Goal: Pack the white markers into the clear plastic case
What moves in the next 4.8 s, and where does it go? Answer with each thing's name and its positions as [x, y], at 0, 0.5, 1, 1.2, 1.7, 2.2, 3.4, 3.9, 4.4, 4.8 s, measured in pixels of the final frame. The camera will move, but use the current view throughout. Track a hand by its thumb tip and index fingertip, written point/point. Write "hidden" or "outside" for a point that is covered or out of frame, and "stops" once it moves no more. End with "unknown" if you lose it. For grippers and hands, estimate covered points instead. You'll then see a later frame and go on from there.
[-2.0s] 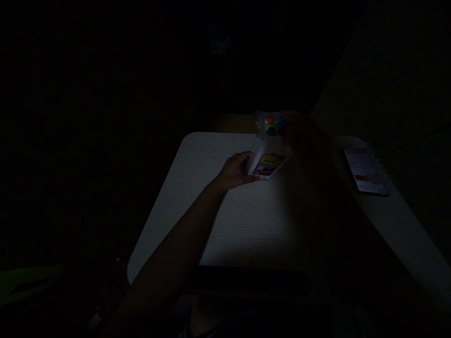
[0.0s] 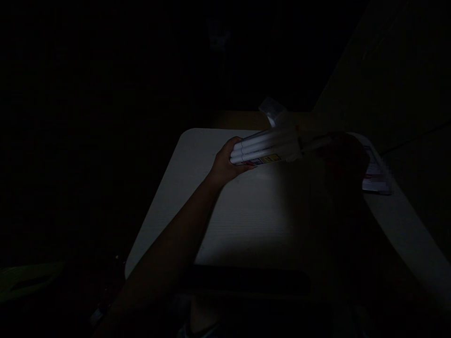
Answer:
white marker with green cap: [314, 145] [316, 144] [318, 144] [299, 151] [288, 160] [290, 163] stops
white marker: hidden hidden hidden hidden hidden hidden [295, 150] [298, 154] [302, 158] [305, 161]

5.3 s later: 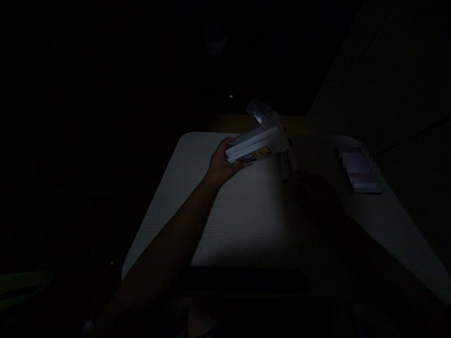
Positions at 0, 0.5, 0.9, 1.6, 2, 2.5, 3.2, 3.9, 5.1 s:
white marker: hidden hidden hidden hidden [289, 147] [280, 150] [279, 149] [282, 149] [315, 155]
right hand: [298, 185]/[292, 178] [295, 141]/[287, 144] [287, 142]/[284, 144] [286, 140]/[283, 139] [307, 131]/[297, 137] [295, 144]/[295, 154] [287, 143]/[284, 145] [288, 143]/[284, 138] [322, 166]/[316, 155]

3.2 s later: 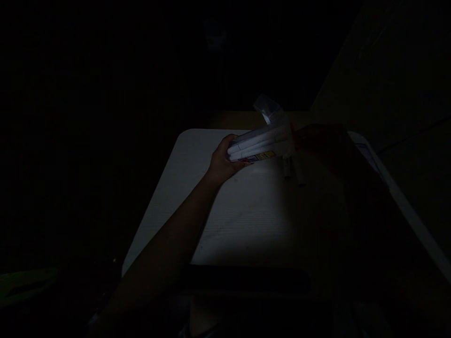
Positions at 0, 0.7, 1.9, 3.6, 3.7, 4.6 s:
white marker: [282, 145] [285, 145] [319, 151] [298, 160] stops
right hand: [291, 138]/[287, 140] [292, 138]/[287, 133] [326, 163]/[320, 151] [298, 145]/[287, 141] [295, 137]/[287, 142] [292, 139]/[288, 132]

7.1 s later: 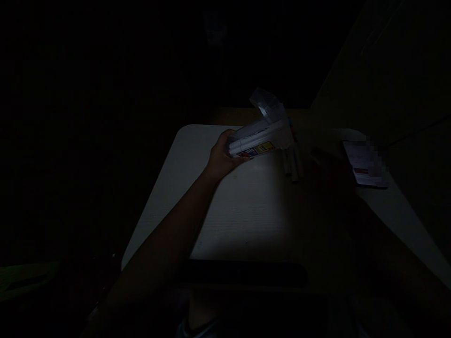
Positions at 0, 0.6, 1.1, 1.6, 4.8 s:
right hand: [310, 162]/[307, 150] [303, 171]/[299, 163] [309, 148]/[301, 137] [298, 141]/[291, 138] unknown

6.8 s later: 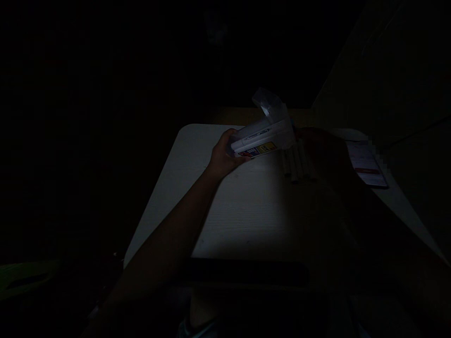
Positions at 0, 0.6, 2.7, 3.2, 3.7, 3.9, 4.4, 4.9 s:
white marker: hidden hidden hidden hidden [331, 149] [317, 154] [313, 153] [312, 153]

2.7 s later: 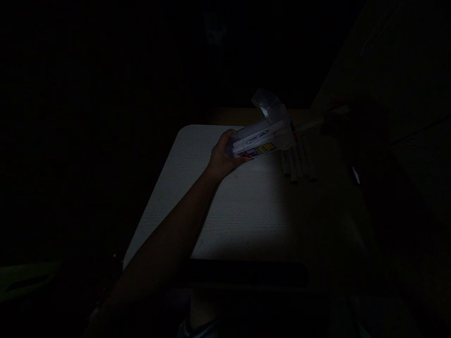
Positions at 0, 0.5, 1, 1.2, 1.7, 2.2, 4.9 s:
white marker: hidden hidden [330, 149] [316, 154] [313, 154] [311, 153] [317, 157]

